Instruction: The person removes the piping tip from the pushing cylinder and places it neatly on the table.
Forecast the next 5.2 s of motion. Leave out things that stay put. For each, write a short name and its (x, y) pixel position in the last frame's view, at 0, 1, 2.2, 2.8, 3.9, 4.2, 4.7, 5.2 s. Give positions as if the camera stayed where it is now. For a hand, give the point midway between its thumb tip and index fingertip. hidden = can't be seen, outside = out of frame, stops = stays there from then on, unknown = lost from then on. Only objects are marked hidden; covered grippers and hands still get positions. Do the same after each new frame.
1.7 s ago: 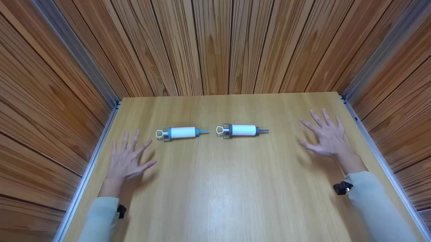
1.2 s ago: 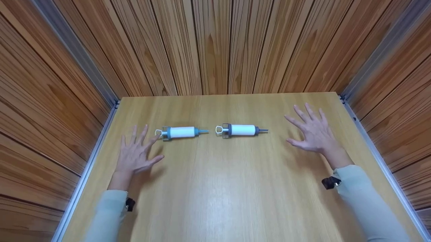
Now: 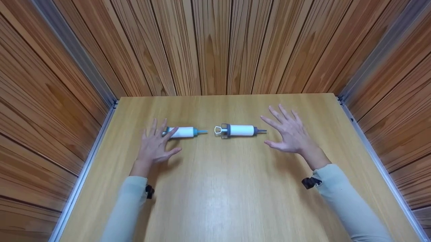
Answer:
white pushing cylinder with blue collar: (180, 132) (180, 132) (179, 137) (180, 137) (183, 133) (184, 132) (192, 132) (199, 131)
blue piping tip: (199, 132) (199, 132) (199, 133) (199, 134) (203, 129) (205, 128) (213, 128) (221, 128)
left hand: (182, 138) (189, 135) (179, 139) (179, 139) (181, 136) (182, 135) (190, 135) (197, 134)
right hand: (266, 130) (263, 132) (269, 129) (270, 131) (264, 128) (263, 128) (258, 131) (253, 133)

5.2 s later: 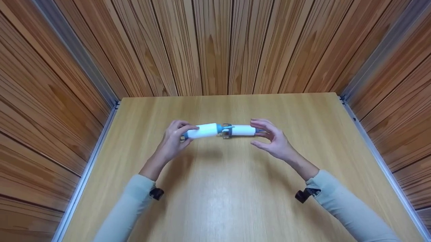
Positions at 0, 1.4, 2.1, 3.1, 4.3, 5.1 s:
white pushing cylinder with blue collar: (201, 131) (224, 133) (225, 133) (225, 131) (224, 136) (224, 137)
blue piping tip: (223, 128) (248, 132) (250, 132) (252, 129) (251, 133) (250, 135)
left hand: (199, 134) (221, 135) (223, 135) (221, 134) (221, 139) (221, 140)

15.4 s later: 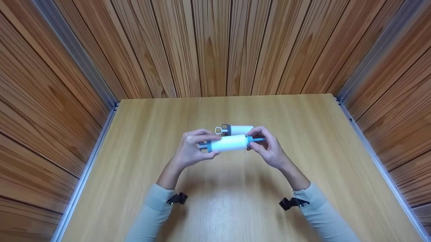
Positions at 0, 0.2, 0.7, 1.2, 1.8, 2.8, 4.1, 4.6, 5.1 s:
white pushing cylinder with blue collar: (226, 143) (226, 143) (226, 142) (226, 142) (226, 142) (225, 143) (225, 142) (222, 142) (218, 140)
left hand: (223, 146) (223, 146) (223, 145) (223, 145) (222, 145) (222, 145) (221, 145) (219, 145) (214, 143)

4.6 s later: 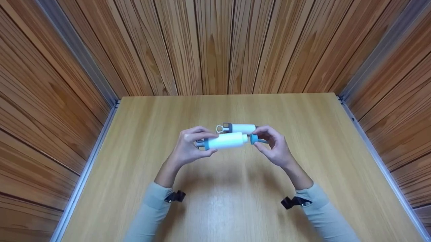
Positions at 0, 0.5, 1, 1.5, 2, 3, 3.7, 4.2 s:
white pushing cylinder with blue collar: (224, 141) (219, 139) (215, 135) (208, 132) (203, 133) (195, 140) (192, 147) (192, 148)
left hand: (220, 144) (216, 142) (211, 137) (205, 134) (201, 135) (193, 142) (190, 148) (190, 149)

